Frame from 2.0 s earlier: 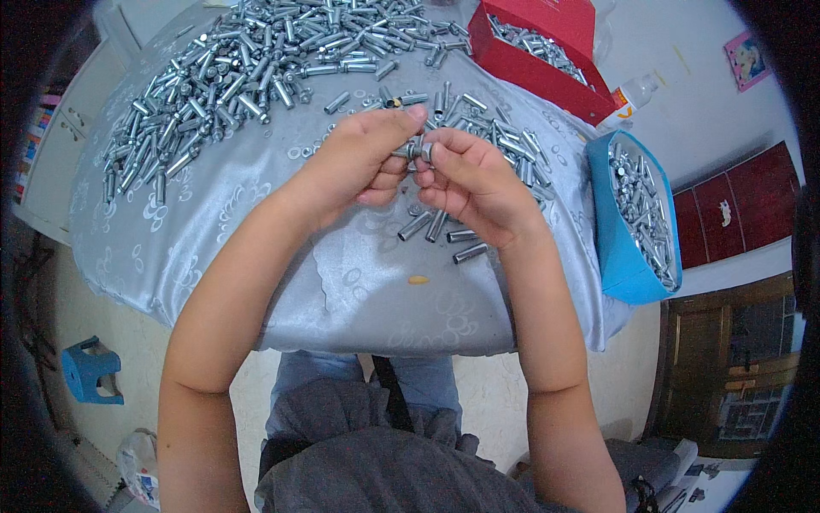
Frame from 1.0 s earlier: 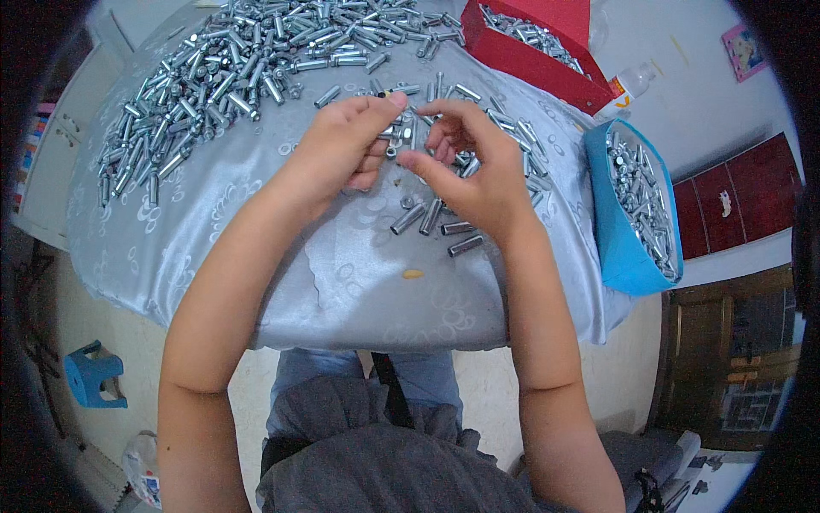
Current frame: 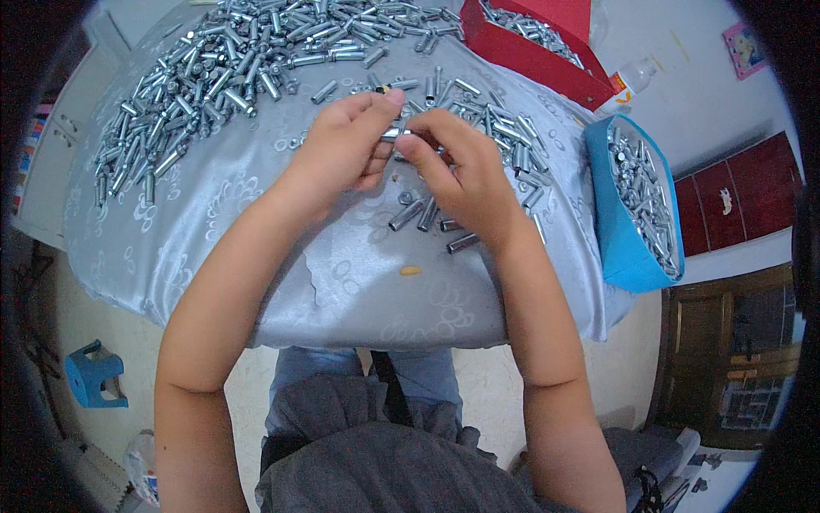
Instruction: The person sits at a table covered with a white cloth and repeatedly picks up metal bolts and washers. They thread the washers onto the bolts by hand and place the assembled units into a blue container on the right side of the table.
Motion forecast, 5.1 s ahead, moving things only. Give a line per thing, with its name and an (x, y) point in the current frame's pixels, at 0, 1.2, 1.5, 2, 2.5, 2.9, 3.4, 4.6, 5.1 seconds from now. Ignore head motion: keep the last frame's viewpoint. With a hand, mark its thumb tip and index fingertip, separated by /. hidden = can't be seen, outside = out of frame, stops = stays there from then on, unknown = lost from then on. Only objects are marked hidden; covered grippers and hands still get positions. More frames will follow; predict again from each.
threaded steel bolt: hidden (407, 157) (416, 163) (418, 165) (400, 137) (396, 121) (408, 139) hidden (428, 130)
steel anchor sleeve: hidden (328, 171) (328, 171) (343, 158) (337, 86) (354, 92) (382, 109) (409, 142) (401, 127)
left hand: (401, 92)/(399, 120) (307, 53)/(310, 57) (339, 151)/(350, 132) (346, 173)/(354, 152) (368, 92)/(363, 73) (382, 103)/(376, 81) (404, 117)/(396, 80) (413, 157)/(418, 129) (419, 142)/(408, 127)
right hand: (406, 145)/(412, 138) (432, 156)/(442, 147) (433, 167)/(437, 154) (426, 168)/(430, 156) (416, 151)/(417, 141) (412, 145)/(411, 136) (423, 138)/(412, 118) (430, 127)/(412, 109) (444, 111)/(426, 119)

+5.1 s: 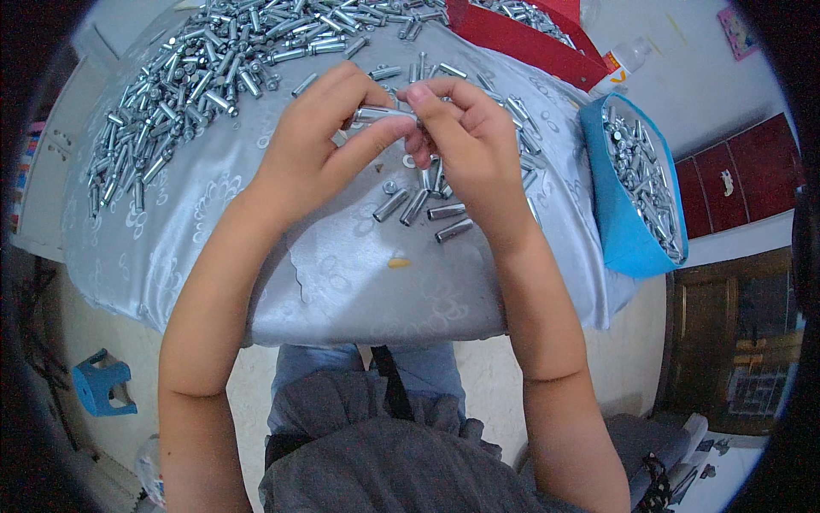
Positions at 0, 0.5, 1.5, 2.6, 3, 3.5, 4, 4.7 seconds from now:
threaded steel bolt: (405, 115) (350, 46) (380, 74) (393, 101) (397, 104) hidden hidden hidden
steel anchor sleeve: (375, 114) (312, 54) (350, 78) (366, 98) (371, 101) (378, 107) (363, 98) (353, 98)
flat steel washer: hidden hidden hidden (408, 105) (407, 105) (389, 109) hidden hidden
left hand: (397, 128)/(384, 113) (287, 40)/(297, 91) (331, 55)/(333, 101) (349, 71)/(349, 114) (356, 78)/(349, 119) (377, 78)/(367, 124) (358, 74)/(368, 97) (345, 68)/(353, 90)
right hand: (420, 94)/(404, 104) (401, 130)/(402, 118) (424, 167)/(430, 154) (416, 113)/(416, 104) (419, 109)/(418, 98) (403, 114)/(409, 106) (418, 104)/(422, 92) (397, 98)/(403, 90)

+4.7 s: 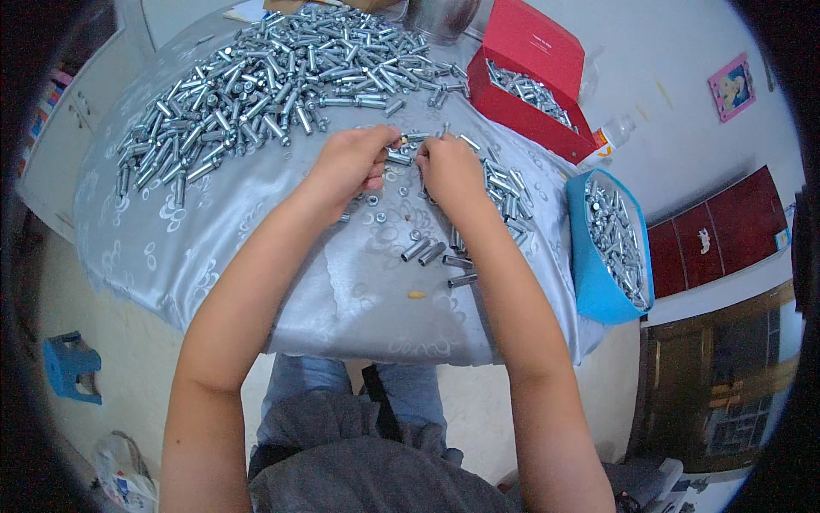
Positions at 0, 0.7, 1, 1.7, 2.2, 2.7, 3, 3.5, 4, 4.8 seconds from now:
steel anchor sleeve: (398, 158) (399, 171) (399, 177) (401, 160) (404, 163) (398, 176) (400, 175) (404, 173) stops
steel hex nut: hidden hidden hidden (383, 216) (423, 170) (423, 174) (431, 182) (431, 171) stops
left hand: (395, 131)/(397, 150) (416, 162)/(404, 174) (414, 165)/(403, 176) (402, 134)/(402, 152) (410, 150)/(404, 168) (416, 162)/(407, 177) (429, 166)/(415, 189) (421, 145)/(428, 164) (418, 146)/(412, 164) (416, 148)/(412, 163)
right hand: (421, 159)/(427, 153) (425, 176)/(427, 178) (427, 178)/(429, 174) (393, 226)/(398, 210) (425, 174)/(427, 165) (431, 174)/(422, 166) (436, 179)/(424, 170) (439, 174)/(431, 158) (432, 179)/(433, 178) (444, 179)/(448, 165)

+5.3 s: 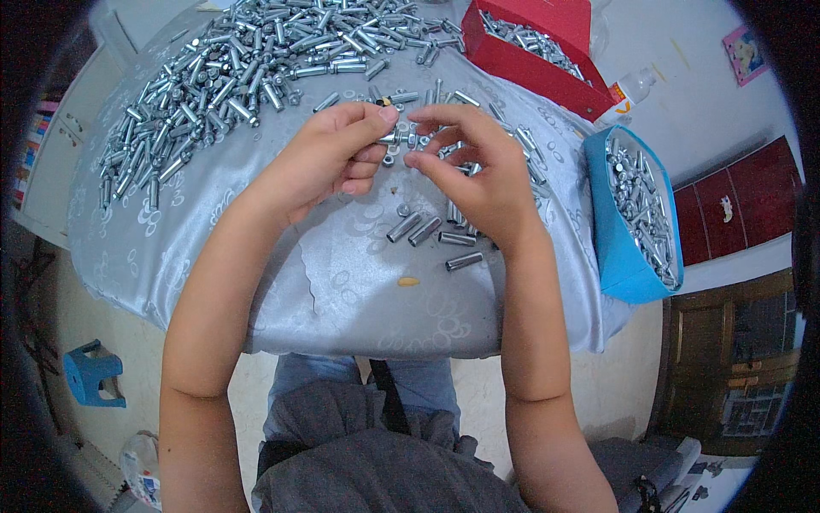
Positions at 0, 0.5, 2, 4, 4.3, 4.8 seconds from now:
steel anchor sleeve: (325, 103) (325, 103) (325, 103) (325, 103) (333, 104) (345, 107)
left hand: (395, 110)/(388, 132) (397, 114)/(400, 133) (400, 117)/(403, 136) (384, 162)/(388, 177) (335, 55)/(332, 62) (333, 91)/(330, 68)
right hand: (416, 156)/(422, 125) (417, 164)/(422, 139) (411, 141)/(422, 157) (497, 93)/(486, 125) (433, 138)/(437, 146) (420, 167)/(414, 157)

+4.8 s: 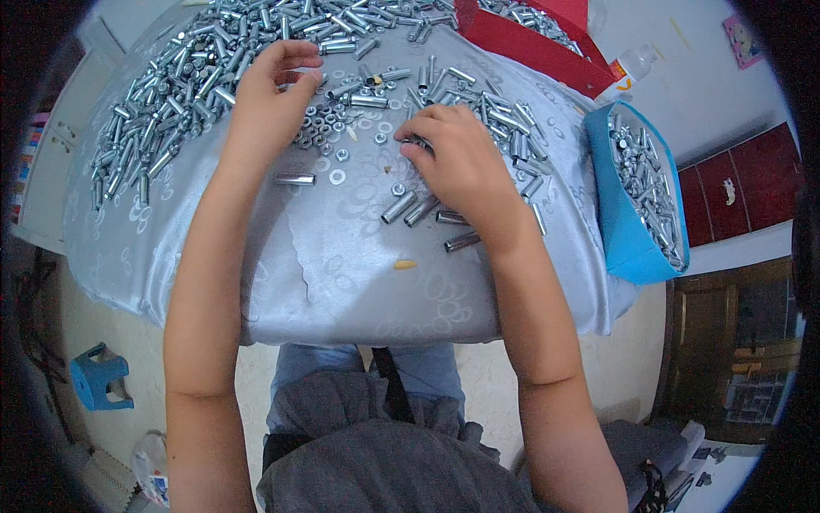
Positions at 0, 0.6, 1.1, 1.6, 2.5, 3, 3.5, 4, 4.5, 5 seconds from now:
steel anchor sleeve: (335, 87) (348, 89) (348, 87) (354, 77) (378, 82) (382, 83) (381, 84) (409, 99) (376, 93) (352, 77)
threaded steel bolt: hidden hidden hidden hidden (419, 98) (438, 86) (438, 86) (427, 90) (387, 120) (367, 92)
left hand: (320, 72)/(316, 49) (342, 106)/(337, 82) (347, 100)/(343, 77) (351, 90)/(344, 66) (374, 79)/(377, 65) (372, 79)/(377, 68) (367, 78)/(373, 74) (396, 99)/(400, 93) (379, 90)/(382, 68) (339, 64)/(351, 55)
right hand: (414, 145)/(408, 135) (424, 143)/(426, 126) (421, 142)/(419, 132) (418, 136)/(409, 127) (448, 81)/(452, 68) (464, 76)/(471, 63) (465, 74)/(472, 63) (444, 82)/(443, 67) (432, 93)/(421, 62) (423, 133)/(419, 121)

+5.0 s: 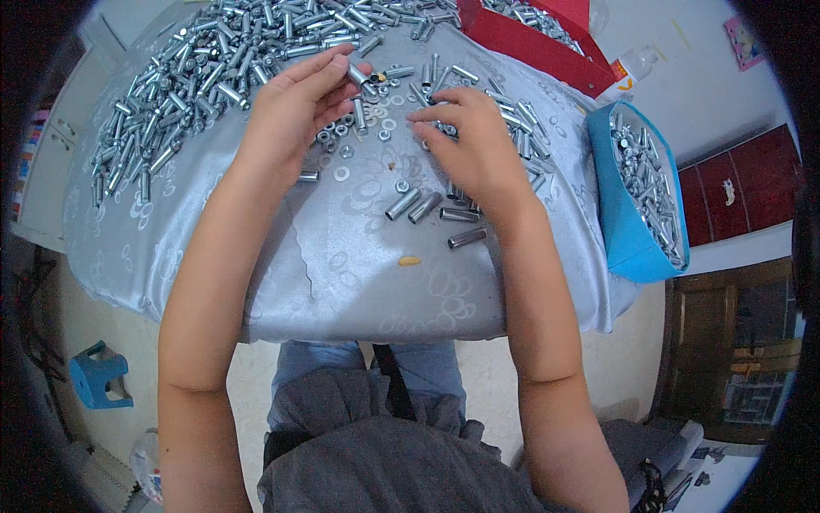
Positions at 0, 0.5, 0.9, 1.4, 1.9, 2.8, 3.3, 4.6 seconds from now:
steel anchor sleeve: (356, 73) (364, 80) (357, 79) (373, 92) (372, 91) (378, 92) (373, 123) (353, 101)
threaded steel bolt: (370, 88) (379, 96) (373, 92) (384, 105) (380, 102) (389, 95) hidden hidden
flat steel washer: hidden hidden (391, 121) (386, 106) (384, 103) (395, 98) hidden hidden
left hand: (343, 61)/(354, 51) (353, 66)/(364, 59) (344, 64)/(352, 55) (358, 73)/(369, 66) (357, 74)/(370, 71) (366, 82)/(375, 91) (393, 78)/(398, 116) (370, 75)/(377, 97)
right hand: (426, 130)/(422, 118) (405, 130)/(401, 115) (400, 130)/(405, 116) (399, 113)/(399, 97) (404, 113)/(405, 101) (405, 112)/(409, 93) (398, 116)/(399, 106) (500, 129)/(500, 118)

